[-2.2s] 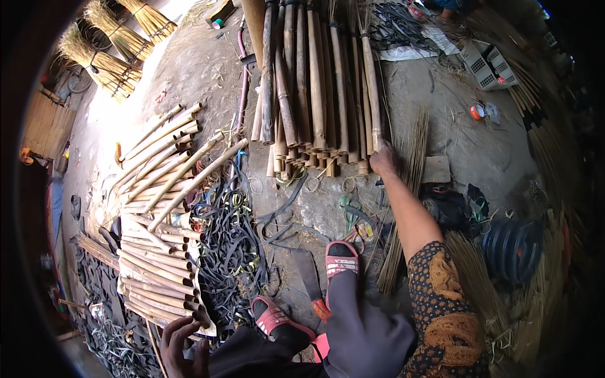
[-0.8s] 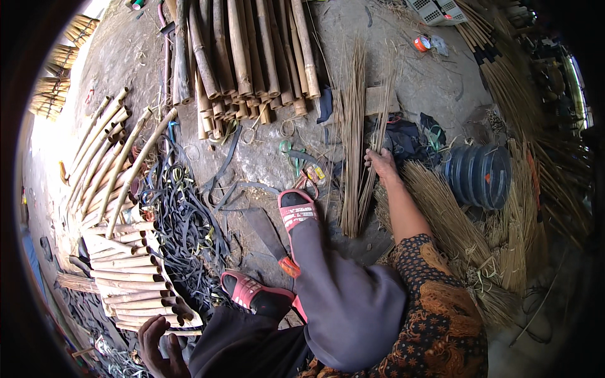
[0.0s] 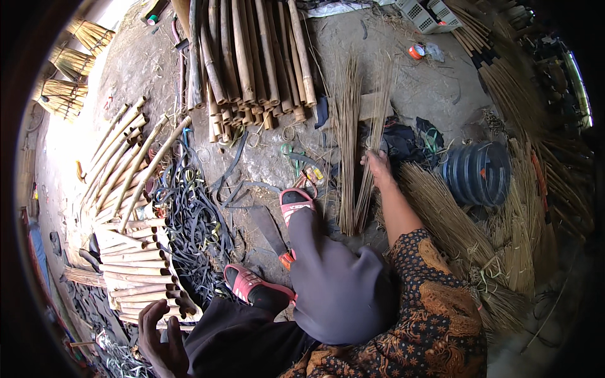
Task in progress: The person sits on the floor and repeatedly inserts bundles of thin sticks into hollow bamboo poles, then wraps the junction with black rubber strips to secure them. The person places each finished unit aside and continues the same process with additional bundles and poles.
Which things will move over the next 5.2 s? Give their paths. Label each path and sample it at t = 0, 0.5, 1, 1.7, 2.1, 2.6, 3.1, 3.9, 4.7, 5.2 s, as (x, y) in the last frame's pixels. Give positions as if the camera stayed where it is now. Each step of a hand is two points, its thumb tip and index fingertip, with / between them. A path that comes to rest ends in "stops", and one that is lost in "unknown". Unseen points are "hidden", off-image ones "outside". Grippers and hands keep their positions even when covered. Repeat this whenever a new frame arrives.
bundle of thin sticks: (375, 142) (402, 50) (118, 204) (147, 260) (151, 237) (152, 186) (149, 198) stops
left hand: (172, 319)/(162, 305) (179, 336)/(161, 315) (202, 248)/(209, 242) (169, 241)/(185, 248) (168, 248)/(187, 234) (176, 264)/(188, 258) (177, 267)/(184, 264) (179, 276)/(181, 269) (177, 271)/(177, 263) (177, 274)/(184, 261)
right hand: (365, 149)/(367, 151) (372, 55)/(353, 60) (128, 265)/(131, 262) (226, 242)/(221, 226) (215, 244)/(217, 238) (221, 223)/(229, 221) (222, 230)/(230, 226) (227, 231)/(237, 227) stops

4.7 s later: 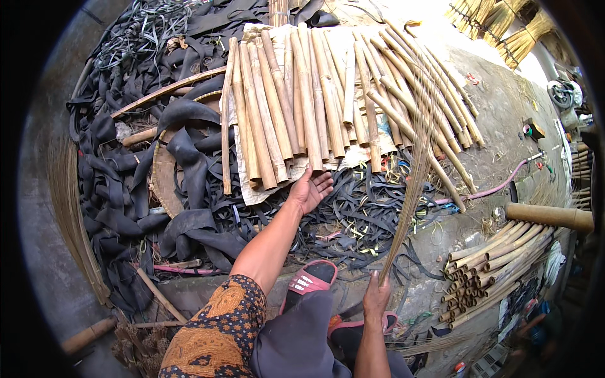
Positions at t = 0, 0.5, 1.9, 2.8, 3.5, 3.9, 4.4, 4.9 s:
bundle of thin sticks: (414, 175) (417, 171) (415, 174) (452, 204) (380, 152) (248, 154) (252, 160) (198, 201)
pale hollow bamboo pole: (275, 102) (275, 102) (267, 111) (368, 258) (355, 243) (375, 251) stops
left hand: (312, 168)/(323, 171) (308, 167)/(319, 175) (268, 164)/(293, 170) (270, 292)/(272, 281) (290, 191)/(313, 191) (335, 200)/(342, 194) (348, 210)/(345, 190) (292, 245)/(286, 224)
right hand: (375, 272)/(372, 277) (375, 274)/(372, 277) (373, 277)/(370, 282) (396, 283)/(392, 281) (370, 247)/(375, 245) (332, 225)/(350, 202) (343, 236)/(348, 214) (298, 224)/(301, 218)

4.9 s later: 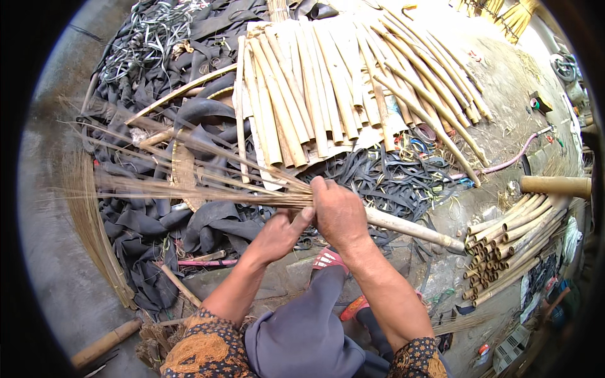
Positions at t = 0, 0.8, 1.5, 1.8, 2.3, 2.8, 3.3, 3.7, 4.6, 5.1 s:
bundle of thin sticks: (222, 184) (358, 255) (348, 265) (352, 269) (347, 271) (354, 268) (362, 262) stops
pale hollow bamboo pole: (397, 224) (442, 221) (433, 227) (435, 227) (431, 231) (431, 230) (433, 227) (434, 228) (430, 228) (429, 228)
left hand: (315, 216)/(307, 201) (368, 267)/(356, 253) (374, 270)/(364, 270) (375, 272)/(367, 272) (368, 276)/(363, 259) (372, 277)/(369, 261) (369, 276)/(365, 264) (368, 273)/(365, 262) (370, 276)/(367, 270) (368, 274)/(368, 254)
right hand: (319, 199)/(321, 194) (377, 250)/(376, 239) (382, 254)/(378, 252) (384, 254)/(378, 251) (378, 247)/(378, 250) (380, 246)/(379, 248) (397, 256)/(398, 253) (385, 253)/(386, 248) (402, 255)/(380, 244) (389, 254)/(372, 249)

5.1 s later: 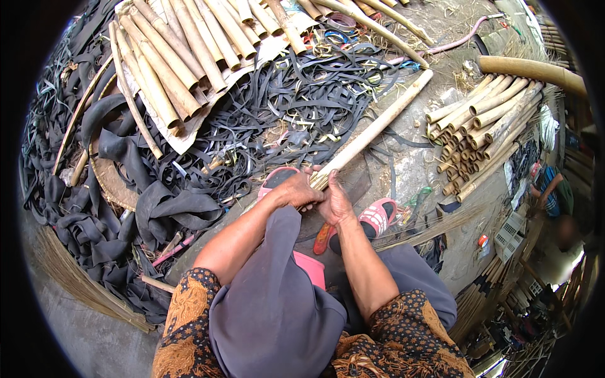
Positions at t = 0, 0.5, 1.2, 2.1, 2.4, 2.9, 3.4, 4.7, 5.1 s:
bundle of thin sticks: (307, 191) (305, 187) (254, 210) (216, 248) (216, 246) (211, 245) (218, 243) (218, 224) (242, 231)
pale hollow bamboo pole: (376, 127) (368, 123) (363, 121) (364, 152) (367, 150) (367, 150) (366, 149) (363, 140) (375, 123)
black rubber strip: hidden hidden hidden hidden (257, 118) (259, 116) (321, 136) (295, 187) (302, 200)
left hand: (322, 198)/(317, 175) (317, 196)/(309, 183) (309, 195)/(297, 193) (300, 213)/(292, 208) (302, 214)/(294, 207) (298, 214)/(291, 207) (298, 210)/(292, 203) (287, 192)/(285, 179) (295, 205)/(293, 194)
right hand: (336, 170)/(316, 169) (325, 166)/(316, 166) (320, 122)/(322, 119) (310, 104)/(314, 94) (261, 128)/(264, 121) (271, 130)/(268, 123) (341, 144)/(334, 150) (297, 185)/(304, 178) (316, 215)/(317, 217)

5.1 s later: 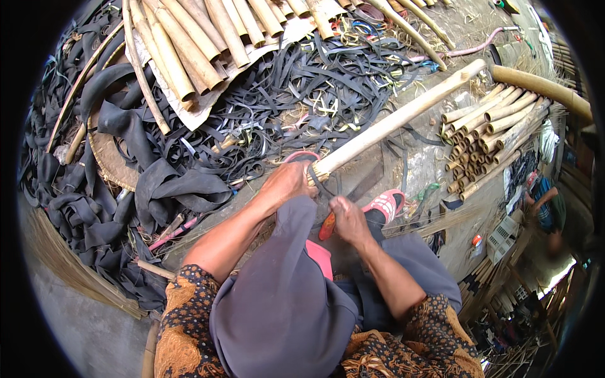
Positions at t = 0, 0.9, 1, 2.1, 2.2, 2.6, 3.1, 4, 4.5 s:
bundle of thin sticks: (255, 215) (239, 207) (237, 210) (275, 226) (274, 227) (246, 203) (246, 209) (270, 228) (250, 202)
pale hollow bamboo pole: (399, 117) (399, 129) (397, 128) (437, 151) (434, 138) (402, 128) (397, 124) (437, 147) (395, 126)
black rubber strip: (320, 186) (318, 164) (318, 164) (333, 196) (333, 192) (324, 167) (329, 174) (335, 192) (325, 172)
left hand: (313, 191)/(311, 179) (314, 185)/(310, 170) (314, 183)/(312, 169) (344, 227)/(345, 220) (342, 220)/(342, 213) (315, 182)/(311, 176) (318, 183)/(314, 167) (337, 215)/(333, 204) (324, 187)/(312, 177)
right hand: (333, 202)/(332, 205) (314, 147)/(328, 148) (319, 152)/(323, 166) (336, 178)/(338, 172) (336, 175)/(337, 165) (326, 155)/(335, 157) (336, 181)/(332, 184) (349, 187)/(348, 186) (336, 161)/(340, 166)

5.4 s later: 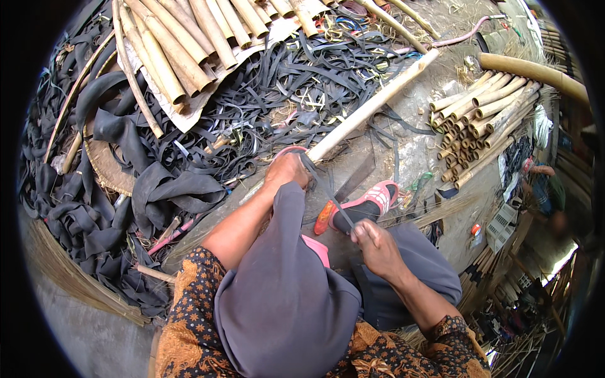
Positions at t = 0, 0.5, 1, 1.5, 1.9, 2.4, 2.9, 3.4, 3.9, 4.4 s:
bundle of thin sticks: (246, 198) (269, 224) (243, 198) (237, 206) (244, 199) (254, 232) (253, 232) (222, 211) (216, 213) (216, 215)
pale hollow bamboo pole: (372, 106) (427, 123) (391, 117) (386, 122) (379, 117) (387, 139) (377, 133) (373, 122) (373, 118) (374, 115)
black rubber strip: (314, 171) (327, 182) (318, 167) (316, 168) (314, 167) (316, 184) (317, 181) (311, 167) stops
left hand: (312, 175)/(300, 166) (336, 207)/(330, 198) (322, 183)/(312, 167) (310, 179)/(304, 165) (308, 181)/(301, 170) (320, 197)/(316, 199) (315, 199)/(306, 194) (308, 178)/(293, 167) (308, 168)/(291, 161) (311, 162)/(297, 158)
right hand: (359, 227)/(357, 235) (339, 168)/(339, 168) (338, 156)/(339, 163) (325, 160)/(320, 166) (328, 208)/(329, 210) (326, 190)/(321, 191) (326, 176)/(326, 187) (322, 179)/(316, 186) (337, 195)/(335, 213) (336, 239)/(338, 248)

